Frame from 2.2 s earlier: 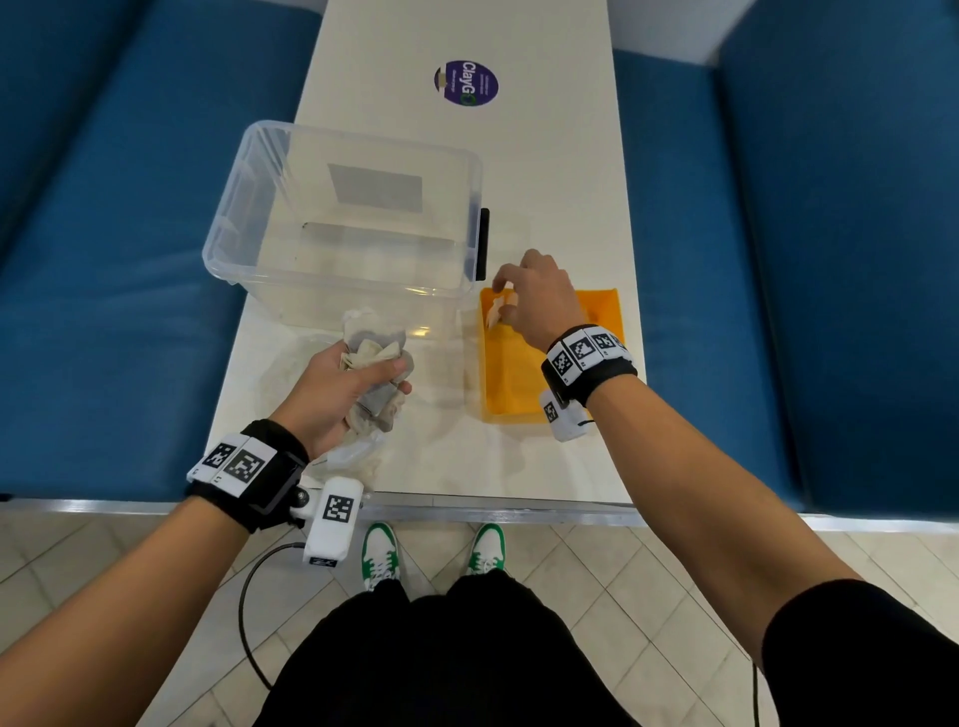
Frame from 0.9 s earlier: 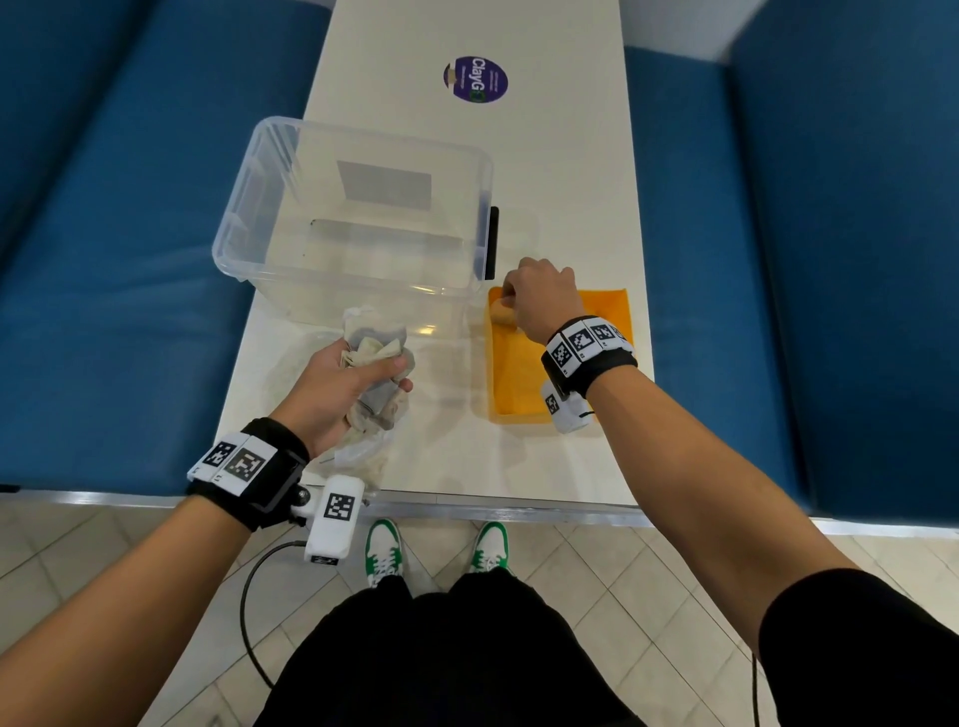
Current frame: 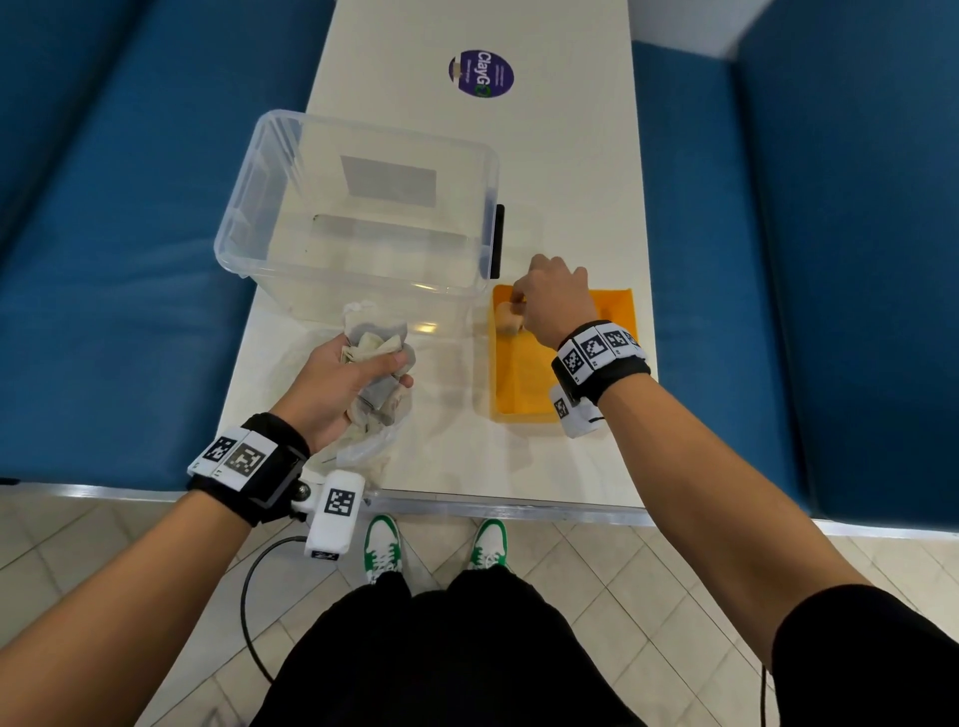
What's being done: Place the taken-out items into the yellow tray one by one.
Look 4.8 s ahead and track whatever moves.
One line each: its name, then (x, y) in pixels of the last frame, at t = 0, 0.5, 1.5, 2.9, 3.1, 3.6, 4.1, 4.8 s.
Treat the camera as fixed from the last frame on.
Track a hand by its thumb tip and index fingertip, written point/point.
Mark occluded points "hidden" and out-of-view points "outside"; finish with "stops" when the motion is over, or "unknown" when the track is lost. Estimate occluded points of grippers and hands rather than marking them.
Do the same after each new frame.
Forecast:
bunch of grey-white tea bags: (378, 369) (377, 368) (379, 369) (396, 359) (389, 351) (394, 348) (391, 357) (392, 364)
pale tea bag: hidden hidden hidden (440, 327) (434, 328) (434, 313) (433, 344) (512, 304)
left hand: (410, 352)/(406, 335) (411, 351)/(407, 331) (412, 352)/(408, 335) (416, 329)/(427, 326) (408, 322)/(416, 317) (419, 322)/(422, 318) (424, 332)/(417, 324) (418, 330)/(420, 335)
right hand: (525, 296)/(520, 296) (518, 289)/(524, 291) (533, 296)/(541, 275) (453, 315)/(444, 312) (451, 320)/(446, 314) (446, 323)/(452, 317) (433, 322)/(444, 322) (526, 267)/(527, 273)

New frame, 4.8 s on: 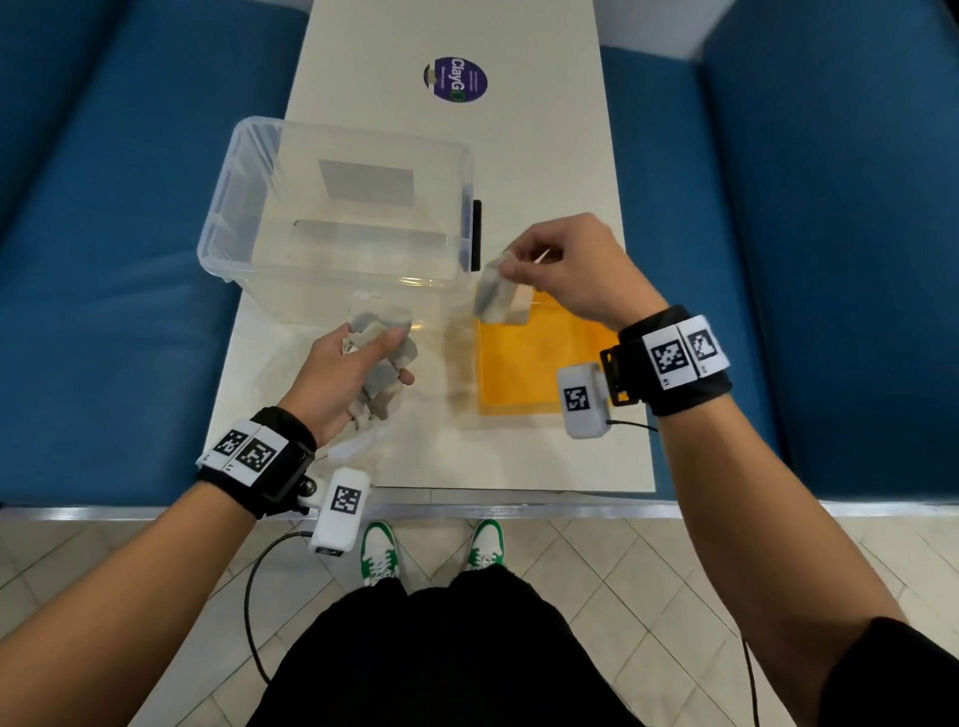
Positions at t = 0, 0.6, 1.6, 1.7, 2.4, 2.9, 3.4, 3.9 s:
bunch of grey-white tea bags: (379, 360) (363, 372) (361, 368) (361, 368) (411, 366) (401, 370) (390, 353) (384, 355)
pale tea bag: (493, 295) (492, 316) (491, 307) (491, 307) hidden hidden hidden hidden
pale tea bag: hidden hidden hidden hidden hidden (434, 326) (440, 316) (435, 299)
left hand: (403, 324)/(405, 331) (391, 333)/(387, 349) (385, 329)/(384, 341) (386, 330)/(384, 343) (428, 341)/(439, 340) (422, 342)/(430, 343) (394, 303)/(413, 313) (394, 306)/(404, 324)
right hand: (504, 259)/(506, 265) (499, 302)/(495, 303) (505, 282)/(504, 284) (501, 284)/(503, 282) (424, 325)/(420, 313) (431, 311)/(434, 309) (445, 303)/(449, 302) (447, 303)/(449, 298)

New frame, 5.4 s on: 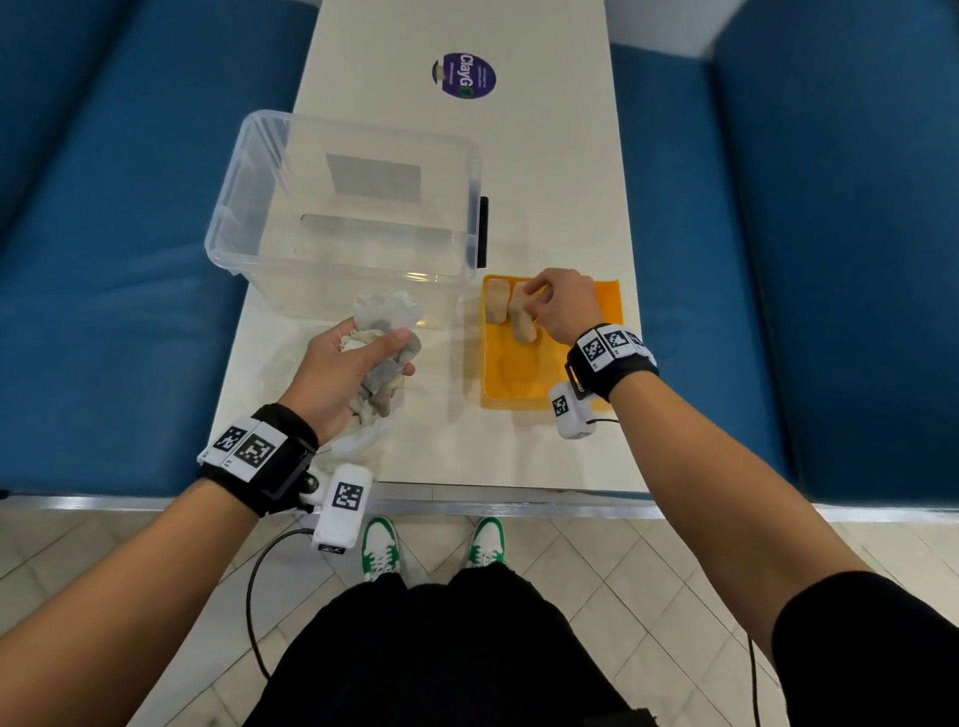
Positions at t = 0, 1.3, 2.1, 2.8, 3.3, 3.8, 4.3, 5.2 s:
pale tea bag: hidden hidden (425, 290) (472, 286) (504, 315) (495, 314) (498, 306) hidden
left hand: (406, 330)/(401, 332) (394, 326)/(389, 323) (408, 306)/(416, 315) (405, 317)/(415, 334) (396, 326)/(408, 346) (382, 322)/(391, 336) (389, 328)/(396, 343) (409, 309)/(406, 325)
right hand: (528, 306)/(523, 299) (545, 288)/(541, 291) (431, 283)/(435, 275) (493, 265)/(489, 261) (515, 305)/(508, 308) (506, 292)/(500, 293) (511, 277)/(505, 273) (434, 313)/(438, 320)

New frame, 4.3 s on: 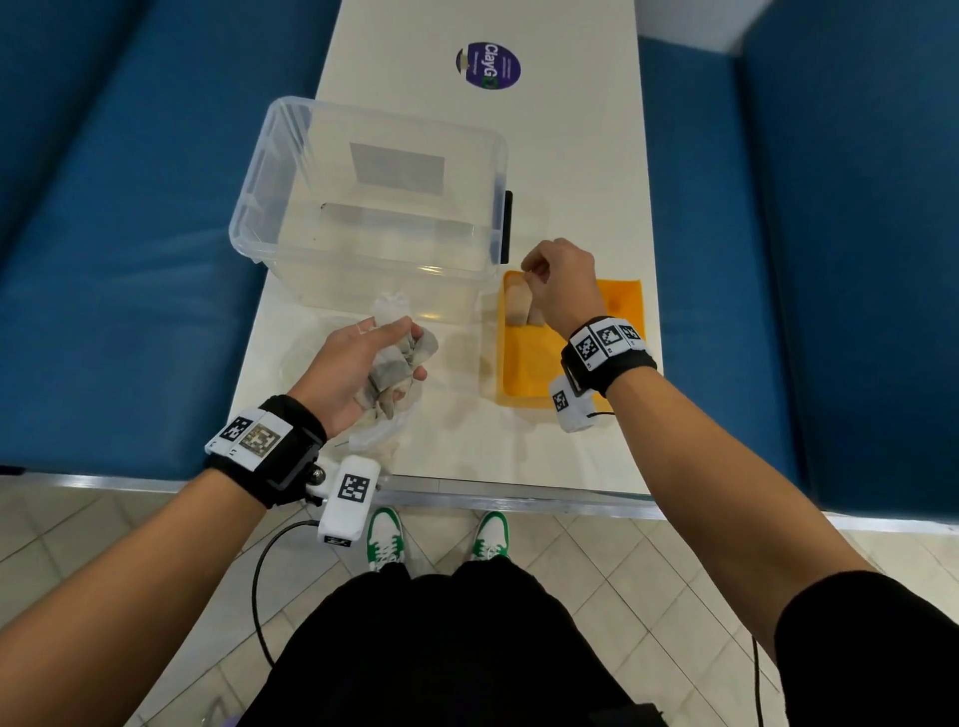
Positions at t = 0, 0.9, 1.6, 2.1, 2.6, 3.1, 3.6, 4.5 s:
bunch of grey-white tea bags: (394, 360) (404, 348) (392, 329) (381, 323) (383, 322) (391, 330) (404, 338) (395, 345)
pale tea bag: hidden (445, 337) (451, 325) (449, 323) (440, 314) (437, 319) (524, 271) (542, 314)
left hand: (410, 322)/(417, 338) (432, 304)/(427, 319) (435, 318)/(414, 309) (424, 311)/(399, 303) (429, 312)/(411, 306) (438, 332)/(413, 319) (447, 336)/(427, 335) (429, 324)/(416, 329)
right hand: (532, 273)/(525, 269) (455, 309)/(459, 316) (435, 309)/(438, 310) (439, 303)/(438, 299) (449, 291)/(447, 298) (447, 299)/(443, 298) (533, 245)/(531, 248) (543, 297)/(543, 298)

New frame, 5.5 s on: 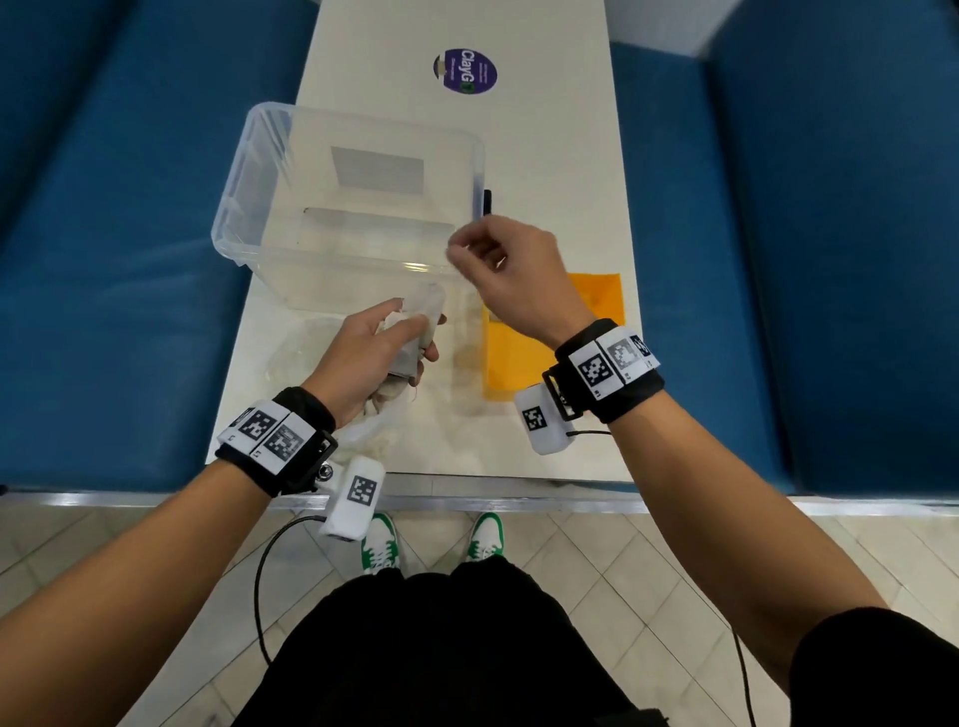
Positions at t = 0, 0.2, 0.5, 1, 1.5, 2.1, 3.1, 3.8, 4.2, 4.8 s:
bunch of grey-white tea bags: (408, 342) (405, 346) (398, 341) (413, 344) (412, 352) (401, 350) (391, 352) (389, 353) (392, 352) (383, 354)
pale tea bag: (427, 301) (425, 306) (437, 303) (468, 289) (557, 284) (554, 296) (552, 293) (549, 296) (547, 298) (540, 300)
left hand: (426, 319)/(435, 328) (433, 314)/(441, 324) (425, 308)/(426, 321) (439, 303)/(450, 325) (421, 330)/(429, 328) (413, 330)/(418, 330) (405, 332)/(409, 327) (405, 332)/(406, 329) (409, 331)/(412, 327) (400, 331)/(402, 324)
right hand: (455, 247)/(456, 251) (430, 291)/(436, 296) (448, 287)/(440, 264) (492, 267)/(479, 263) (578, 263)/(561, 266) (566, 279)/(556, 281) (566, 280)/(559, 282) (562, 272)/(556, 275) (548, 277)/(553, 280) (537, 292)/(544, 300)

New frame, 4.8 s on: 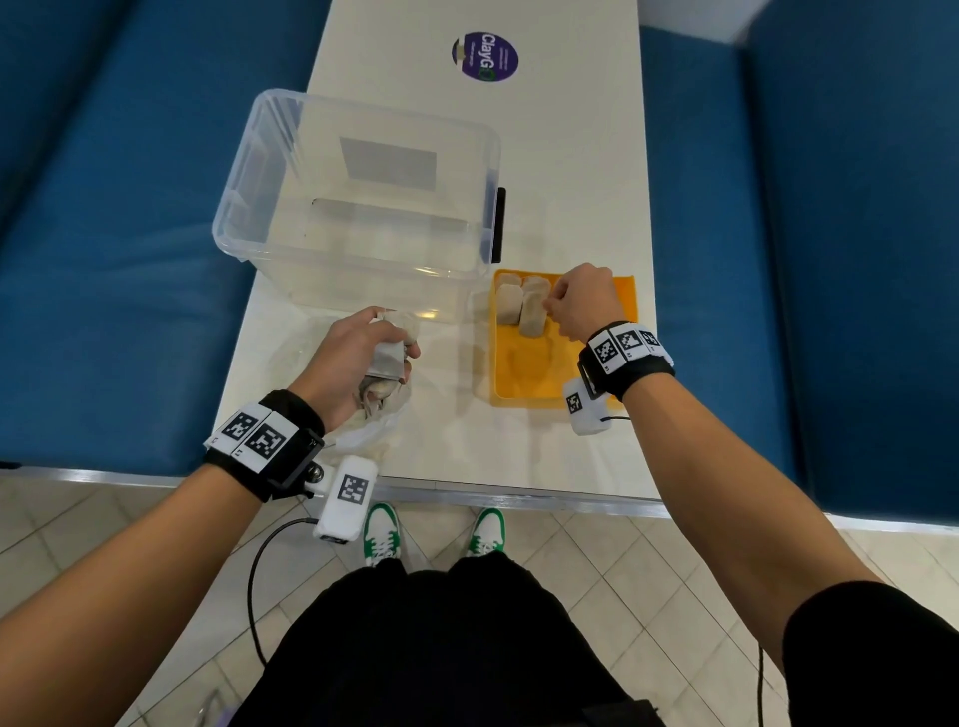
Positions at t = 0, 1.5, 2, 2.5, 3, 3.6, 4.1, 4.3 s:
bunch of grey-white tea bags: (385, 360) (413, 362) (412, 355) (418, 359) (407, 356) (406, 355) (423, 345) (422, 354)
pale tea bag: hidden (457, 332) (471, 326) (574, 296) (564, 305) (562, 301) hidden hidden
left hand: (403, 336)/(406, 329) (457, 335)/(457, 335) (456, 324)/(445, 330) (442, 330)/(446, 344) (431, 320)/(436, 335) (431, 320)/(433, 335) (437, 335)/(443, 333) (449, 321)/(448, 320)
right hand: (549, 296)/(556, 303) (471, 304)/(476, 307) (485, 299)/(485, 300) (590, 275)/(581, 275) (574, 289)/(564, 290) (570, 277)/(566, 277) (533, 261)/(528, 257) (459, 295)/(464, 288)

